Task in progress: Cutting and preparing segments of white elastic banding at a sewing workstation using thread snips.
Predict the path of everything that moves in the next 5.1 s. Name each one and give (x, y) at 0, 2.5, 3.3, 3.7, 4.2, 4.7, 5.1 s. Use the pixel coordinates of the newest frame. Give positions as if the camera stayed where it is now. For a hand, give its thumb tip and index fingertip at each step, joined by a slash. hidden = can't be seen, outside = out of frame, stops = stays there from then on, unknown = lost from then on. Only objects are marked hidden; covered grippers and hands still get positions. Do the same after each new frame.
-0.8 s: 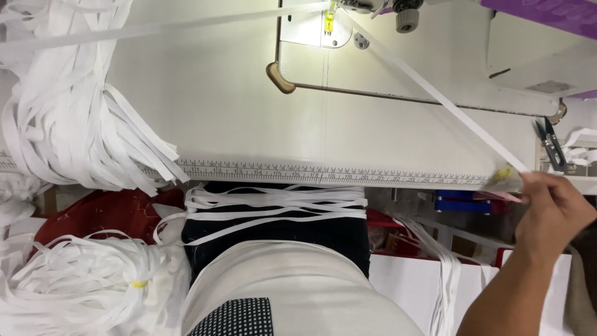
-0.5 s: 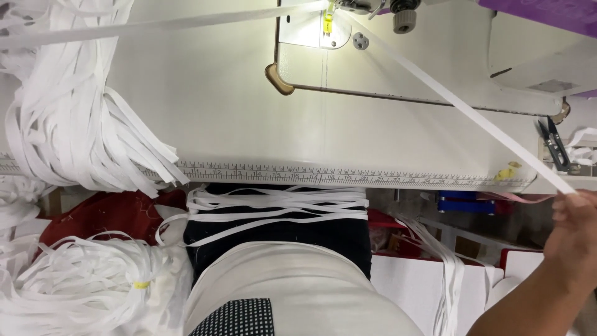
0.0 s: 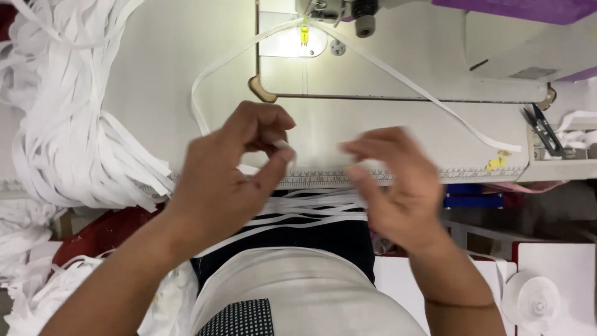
white elastic strip: (291, 24) (280, 19) (283, 15) (285, 15) (290, 14) (304, 13) (286, 13)
left hand: (287, 153)/(285, 127) outside (313, 164)/(307, 166) (309, 159)/(315, 172) (315, 159)/(320, 162) (316, 160)/(316, 161) (311, 156)/(310, 164)
right hand: (362, 163)/(361, 144) (483, 116)/(482, 110) (322, 143)/(324, 153) (324, 163)/(321, 159) (331, 159)/(334, 153) (332, 156)/(332, 156) (326, 149)/(330, 150)

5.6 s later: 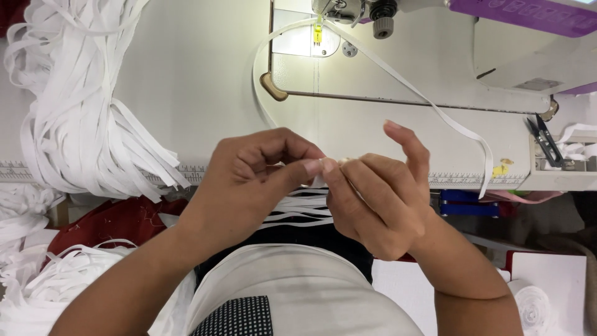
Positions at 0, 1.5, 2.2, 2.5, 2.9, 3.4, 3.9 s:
white elastic strip: (302, 23) (306, 21) (311, 20) (317, 101) (311, 104) stops
left hand: (320, 164)/(325, 169) (306, 85)/(303, 81) (308, 47)/(301, 58) (310, 44)/(304, 54) (316, 43)/(306, 50) (308, 40)/(314, 37) (305, 41)/(316, 38)
right hand: (342, 174)/(329, 165) (336, 92)/(337, 85) (340, 67)/(328, 41) (357, 51)/(365, 67) (347, 86)/(327, 58) (345, 80)/(320, 54) (343, 84)/(321, 53)

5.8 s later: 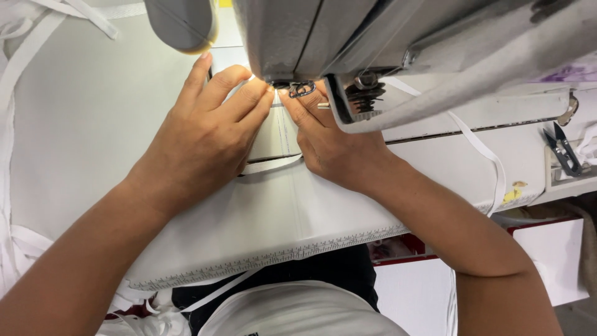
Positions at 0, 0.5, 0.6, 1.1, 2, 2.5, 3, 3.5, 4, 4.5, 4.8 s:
white elastic strip: (273, 164) (273, 164) (273, 164) (272, 164) (267, 150) (271, 150) (272, 146) (271, 145) (232, 53) (232, 50) (227, 49)
left hand: (243, 106)/(264, 93) (238, 107)/(263, 95) (238, 107)/(263, 95) (237, 111)/(263, 91) (237, 90)/(252, 85) (238, 91)/(249, 89) (232, 88)/(253, 77) (238, 91)/(259, 72) (244, 132)/(264, 120) (233, 107)/(237, 108) (247, 108)/(234, 111)
right hand: (312, 118)/(286, 94) (311, 119)/(286, 96) (311, 119)/(286, 94) (312, 115)/(290, 92) (303, 113)/(284, 87) (312, 97)/(294, 84) (356, 103)/(359, 110) (303, 94)/(287, 87) (275, 132)/(281, 126) (257, 105)/(257, 107) (254, 104)/(257, 115)

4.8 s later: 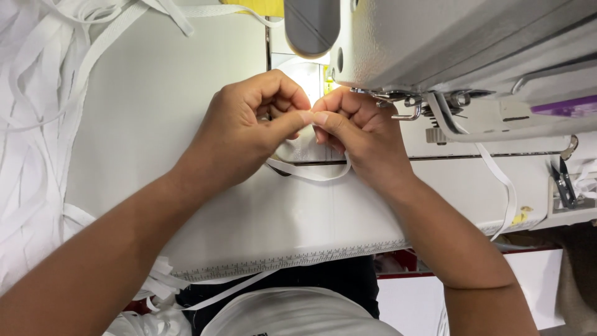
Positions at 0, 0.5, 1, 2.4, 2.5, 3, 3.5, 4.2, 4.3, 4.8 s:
white elastic strip: (303, 62) (295, 59) (296, 58) (294, 61) (296, 61) (296, 61) (298, 61) (291, 60) (291, 61) (298, 58)
left hand: (315, 117)/(302, 119) (296, 113)/(299, 107) (295, 107)/(296, 98) (287, 119)/(274, 89) (289, 122)/(278, 93) (292, 121)/(292, 99) (297, 129)/(306, 107) (296, 134)/(294, 96) (295, 137)/(301, 100) (298, 124)/(295, 94)
right hand: (313, 114)/(313, 124) (316, 116)/(317, 125) (314, 117)/(313, 132) (310, 121)/(307, 130) (315, 120)/(310, 130) (314, 124)/(315, 134) (326, 116)/(326, 132) (313, 125)/(308, 128) (313, 128)/(308, 130) (331, 122)/(327, 135)

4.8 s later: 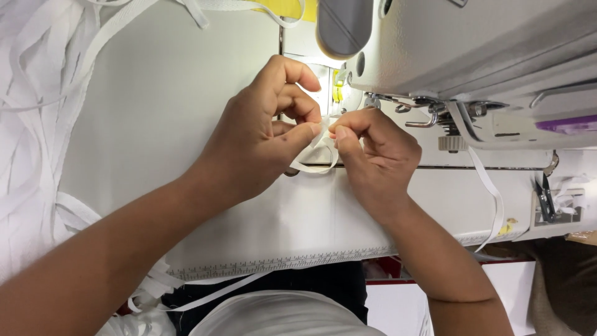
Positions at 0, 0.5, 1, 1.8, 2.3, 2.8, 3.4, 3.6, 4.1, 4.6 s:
white elastic strip: (317, 61) (316, 63) (306, 59) (299, 65) (300, 65) (323, 67) (310, 65) stops
black thread snips: (545, 198) (545, 198) (545, 198) (545, 198) (545, 198) (554, 198) (428, 182) (357, 140) (347, 128) (361, 127)
left hand: (314, 124)/(313, 95) (315, 124)/(319, 108) (326, 125)/(323, 134) (319, 125)/(314, 134) (319, 126)/(314, 136) (313, 121)/(315, 129) (313, 119)/(308, 134) (309, 116)/(308, 136) (308, 116)/(306, 137) (313, 120)/(311, 139)
right hand: (344, 126)/(338, 138) (332, 122)/(334, 136) (336, 121)/(334, 137) (335, 119)/(331, 132) (332, 118)/(331, 135) (546, 189)/(542, 179) (432, 188)/(428, 177) (345, 144)/(350, 139) (334, 129)/(340, 129) (339, 125)/(336, 124)

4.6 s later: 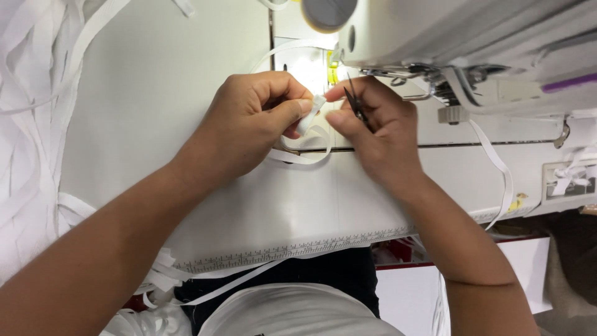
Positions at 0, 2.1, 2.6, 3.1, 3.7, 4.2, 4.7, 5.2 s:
white elastic strip: (303, 43) (321, 52) (310, 69) (320, 67) (301, 33) (292, 28) (321, 55) (305, 32)
black thread snips: (357, 107) (547, 158) stops
left hand: (307, 104)/(306, 124) (282, 69)/(285, 62) (209, 88)/(229, 93) (234, 148)/(238, 143) (261, 94)/(279, 82) (284, 118)/(292, 121) (295, 183)/(312, 188) (290, 137)/(281, 120)

